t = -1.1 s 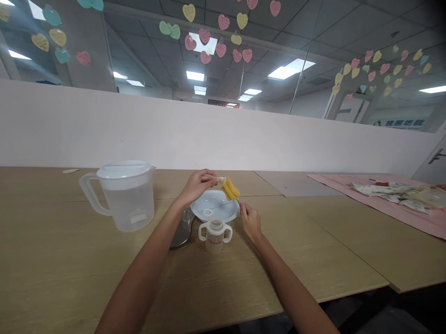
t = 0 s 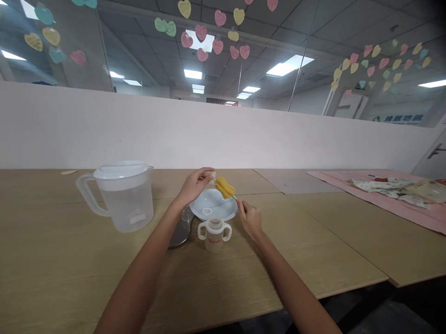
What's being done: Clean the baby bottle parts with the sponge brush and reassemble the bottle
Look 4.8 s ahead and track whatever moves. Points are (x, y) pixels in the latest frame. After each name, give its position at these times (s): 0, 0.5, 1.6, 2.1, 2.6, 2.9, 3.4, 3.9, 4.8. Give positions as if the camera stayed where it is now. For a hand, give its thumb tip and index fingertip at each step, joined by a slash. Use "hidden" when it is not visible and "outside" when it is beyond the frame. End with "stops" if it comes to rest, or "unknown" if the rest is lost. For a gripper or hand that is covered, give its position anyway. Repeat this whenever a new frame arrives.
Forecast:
yellow sponge brush: (226, 189) (216, 199) (223, 195) (224, 194) (227, 190) (223, 195) (233, 186) (228, 190) (226, 192)
clear nipple with straw: (212, 177) (215, 179) (206, 185) (207, 184) (209, 184) (211, 181) (213, 180) (180, 215) (173, 221)
white screw collar ring: (207, 211) (207, 211) (207, 211) (207, 211) (207, 211) (207, 211) (207, 211) (207, 211) (211, 191)
left hand: (213, 176)/(215, 171) (216, 179)/(218, 171) (210, 189)/(216, 186) (210, 188)/(216, 184) (216, 187)/(221, 183) (212, 183)/(215, 179) (216, 181)/(213, 180) (180, 213)/(182, 211) (210, 217)/(209, 216)
right hand: (239, 202)/(238, 213) (230, 207)/(233, 216) (236, 205)/(237, 216) (236, 205)/(238, 216) (240, 202)/(240, 213) (238, 205)/(239, 215) (244, 200)/(241, 210) (241, 200)/(242, 213) (239, 202)/(242, 214)

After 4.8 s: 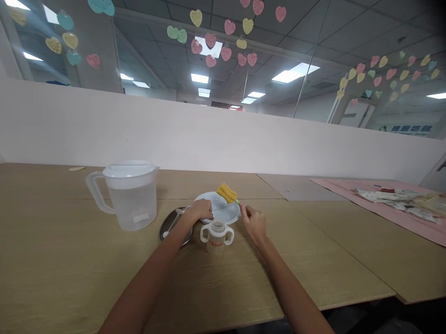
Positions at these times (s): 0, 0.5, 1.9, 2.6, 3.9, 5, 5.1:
yellow sponge brush: (229, 195) (228, 195) (232, 197) (236, 191) (229, 198) (242, 190) (244, 189)
white screw collar ring: (215, 194) (218, 183) (225, 191) (209, 184) (216, 184) stops
left hand: (212, 219)/(211, 218) (214, 187)/(214, 186) (223, 194)/(225, 187) (210, 190)/(214, 179) (219, 193)/(224, 179) stops
right hand: (241, 205)/(244, 218) (240, 205)/(244, 218) (241, 207)/(243, 219) (246, 204)/(244, 214) (241, 210)/(241, 214) (251, 206)/(247, 212) (252, 206)/(247, 211)

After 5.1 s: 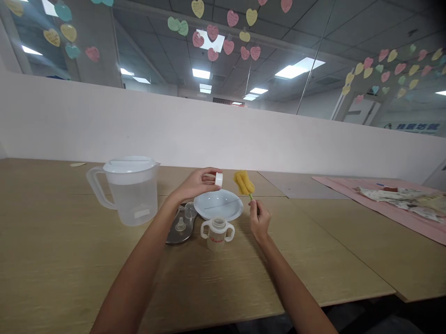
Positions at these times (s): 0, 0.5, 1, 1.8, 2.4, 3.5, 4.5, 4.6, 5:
yellow sponge brush: (245, 186) (233, 193) (232, 193) (234, 195) (234, 189) (233, 196) (236, 188) stops
white screw collar ring: (219, 179) (221, 183) (220, 183) (225, 184) (215, 180) (226, 182) (187, 200) (183, 210) (182, 220)
left hand: (221, 188)/(223, 173) (222, 192)/(225, 177) (221, 192)/(223, 176) (224, 194)/(224, 181) (226, 184)/(222, 181) (228, 187)/(227, 176) (190, 198)/(192, 196) (190, 209)/(189, 206) (187, 221)/(188, 213)
right hand: (253, 203)/(248, 208) (243, 207)/(242, 213) (243, 207)/(241, 214) (245, 207)/(243, 213) (245, 204)/(244, 212) (243, 208)/(241, 214) (247, 204)/(245, 210) stops

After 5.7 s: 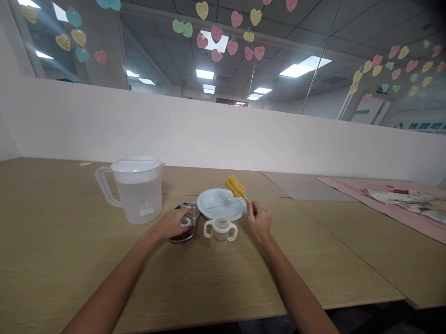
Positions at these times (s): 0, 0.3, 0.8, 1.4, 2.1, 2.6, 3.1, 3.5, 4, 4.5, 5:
baby bottle with white handles: (220, 234) (220, 234) (224, 235) (223, 239) (224, 242) (219, 181) (214, 183) (213, 185) (210, 185) stops
left hand: (190, 224)/(193, 214) (197, 208)/(199, 206) (228, 239)/(226, 221) (230, 245)/(227, 226) (231, 245)/(233, 230) (224, 182)/(221, 175) (223, 187)/(220, 178) (221, 193)/(218, 179) (216, 192)/(215, 178) (213, 191)/(214, 176) (212, 192)/(216, 178)

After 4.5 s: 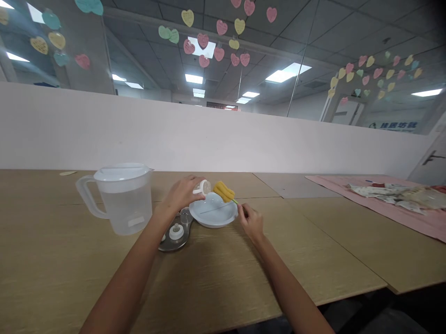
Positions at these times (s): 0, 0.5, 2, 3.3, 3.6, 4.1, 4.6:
yellow sponge brush: (226, 193) (222, 196) (223, 204) (224, 199) (223, 209) (227, 191) (237, 186)
baby bottle with white handles: (200, 189) (200, 190) (214, 199) (214, 198) (215, 203) (194, 188) (205, 188)
left hand: (205, 196)/(205, 181) (204, 198)/(207, 183) (217, 208)/(223, 195) (214, 206)/(220, 192) (214, 210)/(220, 200) (194, 191)/(201, 184) (212, 197)/(210, 170)
right hand: (240, 207)/(240, 215) (237, 209)/(237, 215) (233, 212)/(235, 212) (237, 211)/(236, 210) (230, 215)/(228, 213) (243, 207)/(241, 206) (248, 203)/(246, 204)

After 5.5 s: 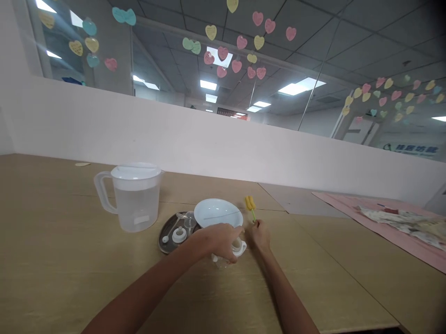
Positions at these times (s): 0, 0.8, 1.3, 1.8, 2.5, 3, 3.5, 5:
yellow sponge brush: (251, 206) (245, 229) stops
clear nipple with straw: (180, 218) (180, 218) (181, 220) (171, 215) (188, 205) (194, 217) (197, 220) (202, 228)
baby bottle with white handles: (231, 251) (221, 253) stops
thin wire straw brush: (221, 215) (221, 215) (221, 215) (217, 210) (217, 208) (215, 211) (215, 211) (205, 218)
left hand: (236, 263)/(243, 237) (183, 215)/(178, 218) (179, 222)/(178, 223) (171, 217)/(169, 221) (190, 210)/(199, 212) (197, 220)/(198, 227) (199, 222)/(202, 230) (203, 228)/(204, 237)
right hand: (256, 222)/(251, 225) (249, 219)/(247, 219) (237, 212)/(238, 213) (231, 204)/(230, 201) (231, 203)/(229, 200) (226, 206)/(224, 201) (221, 208)/(221, 201) (206, 195)/(208, 214)

